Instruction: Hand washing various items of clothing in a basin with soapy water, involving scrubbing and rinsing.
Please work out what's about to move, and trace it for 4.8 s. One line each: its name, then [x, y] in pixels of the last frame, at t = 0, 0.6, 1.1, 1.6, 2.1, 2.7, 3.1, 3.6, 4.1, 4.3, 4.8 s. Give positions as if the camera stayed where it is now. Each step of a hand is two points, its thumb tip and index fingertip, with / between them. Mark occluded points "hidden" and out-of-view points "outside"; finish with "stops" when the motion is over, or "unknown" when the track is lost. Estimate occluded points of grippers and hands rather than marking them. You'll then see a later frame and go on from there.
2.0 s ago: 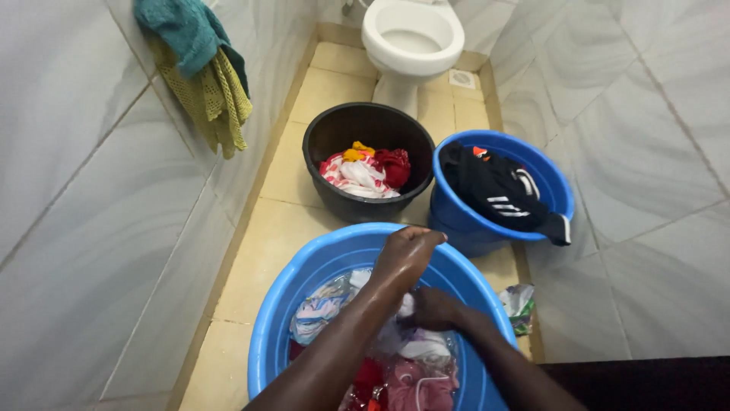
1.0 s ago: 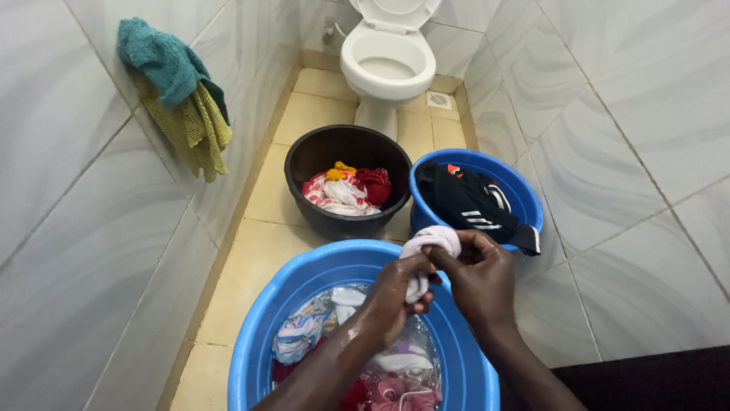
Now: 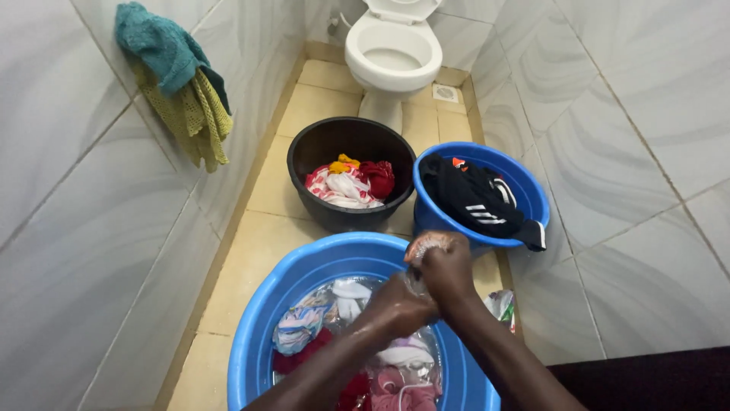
white sock with dark blue markings: [417, 274] [427, 263] [411, 293] [405, 271] [394, 186] [354, 200] stops
white garment with colourful print: [405, 353] [405, 353] [405, 353] [405, 353] [405, 353] [405, 353] [368, 351] [375, 350] [363, 342] [357, 346] [358, 337]
left hand: [443, 314]/[436, 307] [451, 289]/[420, 294] [427, 299]/[416, 310] [401, 289]/[380, 270] [380, 249]/[358, 218] [391, 263]/[381, 261] [393, 269]/[385, 263] [394, 278]/[385, 268] [406, 271]/[384, 286] [406, 264]/[387, 274] [391, 251]/[378, 266]
right hand: [431, 258]/[428, 241] [449, 258]/[413, 233] [417, 263]/[414, 264] [398, 263]/[392, 267] [432, 206]/[418, 219] [407, 299]/[404, 292] [388, 373]/[393, 334] [381, 346]/[385, 348] [380, 305]/[378, 302] [377, 293]/[380, 286] [385, 366]/[384, 349]

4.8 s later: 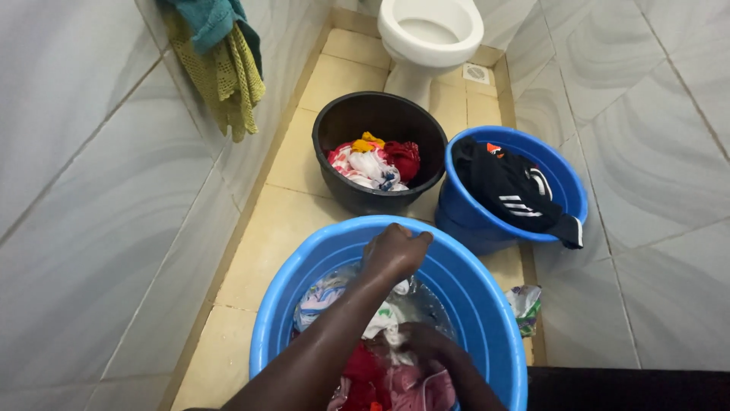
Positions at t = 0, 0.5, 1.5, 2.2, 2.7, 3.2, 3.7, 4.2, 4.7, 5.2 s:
plain white ribbed sock: hidden hidden hidden [396, 312] [444, 290] [433, 296] [412, 291] [454, 263] [447, 236] [451, 255]
white garment with colourful print: [384, 322] [380, 316] [464, 348] stops
left hand: [427, 236]/[411, 250] [426, 242]/[405, 246] [415, 245]/[396, 251] [405, 310]/[425, 308] [445, 267]/[454, 283] [421, 236]/[429, 253] [429, 252]/[435, 263] [467, 230]/[446, 232] [453, 224]/[450, 233] [460, 227]/[458, 222]
right hand: [400, 352]/[399, 334] [380, 305]/[386, 295] [406, 316]/[412, 315] [378, 311]/[391, 297] [436, 270]/[448, 266] [432, 264]/[433, 254] [417, 264]/[417, 286] [456, 230]/[458, 236] [484, 234]/[490, 217] [472, 260]/[463, 238]

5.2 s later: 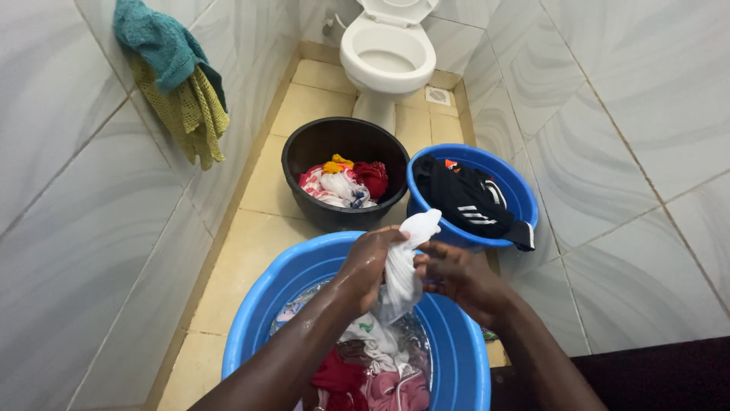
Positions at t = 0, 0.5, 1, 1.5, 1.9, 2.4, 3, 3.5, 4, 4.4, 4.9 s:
plain white ribbed sock: [403, 263] [410, 270] [426, 270] [431, 256] [438, 268] [422, 243] [405, 265] [427, 263] [413, 266] [426, 257] [422, 267]
left hand: [409, 237]/[411, 232] [392, 243]/[400, 234] [428, 274]/[424, 238] [421, 243]/[420, 240] [431, 260]/[425, 256] [413, 264]/[411, 258] [378, 215]/[381, 230] [419, 240]/[413, 250] [406, 240]/[407, 244] [405, 230]/[419, 224] [454, 260]/[440, 265]
right hand: [420, 266]/[415, 246] [423, 278]/[427, 268] [455, 230]/[451, 229] [474, 252]/[481, 224] [458, 234]/[454, 238] [442, 224]/[432, 223] [436, 254]/[427, 254] [453, 232]/[446, 232] [423, 279]/[423, 277] [440, 244]/[429, 238] [445, 244]/[432, 211]

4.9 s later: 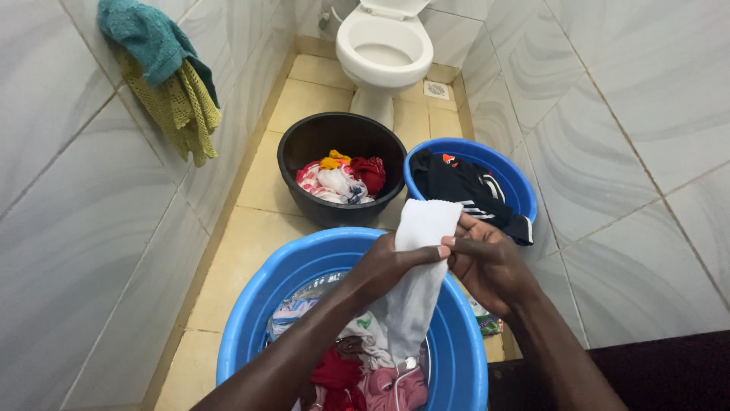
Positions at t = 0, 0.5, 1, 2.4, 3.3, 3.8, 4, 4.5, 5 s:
plain white ribbed sock: [419, 263] [428, 268] [413, 250] [386, 316] [391, 294] [406, 261] [414, 243] [428, 233] [428, 227]
left hand: [451, 255]/[438, 260] [426, 262]/[430, 264] [385, 222]/[377, 230] [398, 259]/[399, 269] [380, 264]/[387, 269] [380, 221]/[393, 243] [388, 215]/[386, 222] [385, 244]/[371, 245] [391, 261]/[401, 250]
right hand: [442, 239]/[428, 207] [454, 221]/[454, 232] [431, 256]/[432, 252] [385, 323]/[394, 310] [385, 283]/[400, 292] [415, 240]/[418, 251] [432, 248]/[435, 219] [456, 248]/[446, 202] [461, 228]/[439, 192]

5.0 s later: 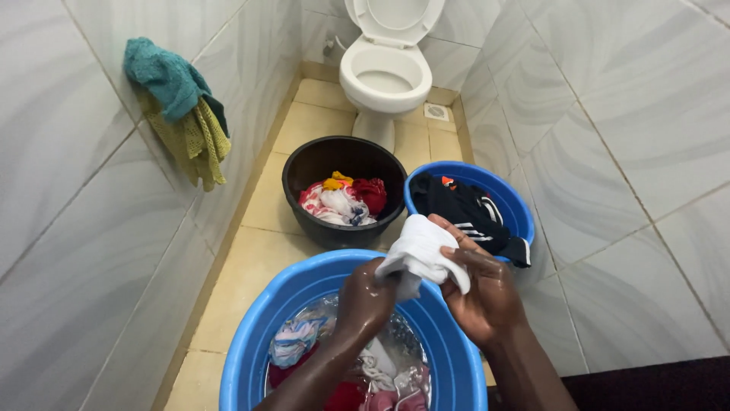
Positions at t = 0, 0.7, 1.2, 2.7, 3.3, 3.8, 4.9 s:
plain white ribbed sock: [422, 253] [404, 277] [417, 317] [381, 218] [319, 201] stops
white garment with colourful print: [378, 362] [378, 362] [378, 362] [378, 362] [358, 342] [383, 353] [385, 339]
left hand: [388, 284]/[398, 273] [401, 282]/[418, 266] [426, 345]/[432, 328] [378, 250]/[372, 252] [377, 256]/[376, 257] [384, 270]/[384, 272] [391, 279]/[398, 307]
right hand: [452, 255]/[432, 220] [441, 255]/[423, 228] [418, 281]/[422, 278] [431, 242]/[445, 223] [370, 371]/[359, 357] [406, 370]/[407, 359] [395, 284]/[402, 320]

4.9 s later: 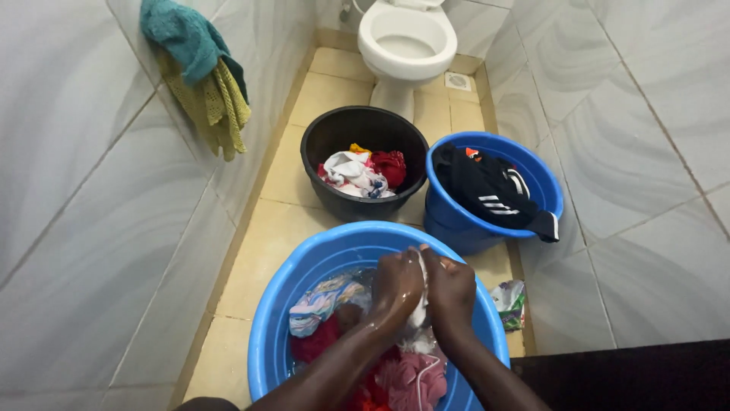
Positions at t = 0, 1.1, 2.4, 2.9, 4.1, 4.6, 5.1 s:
white garment with colourful print: [419, 306] [413, 306] [410, 278] [436, 282] [407, 293] [413, 291] [402, 301]
left hand: [418, 249]/[424, 277] [408, 264]/[421, 273] [405, 259]/[409, 267] [470, 294]/[448, 261] [388, 261]/[399, 266] [415, 258]/[415, 271] [394, 246]/[410, 260]
right hand: [425, 253]/[433, 288] [416, 266]/[422, 278] [430, 252]/[422, 290] [449, 260]/[437, 249] [425, 265]/[422, 251] [434, 248]/[434, 283] [393, 274]/[391, 270]

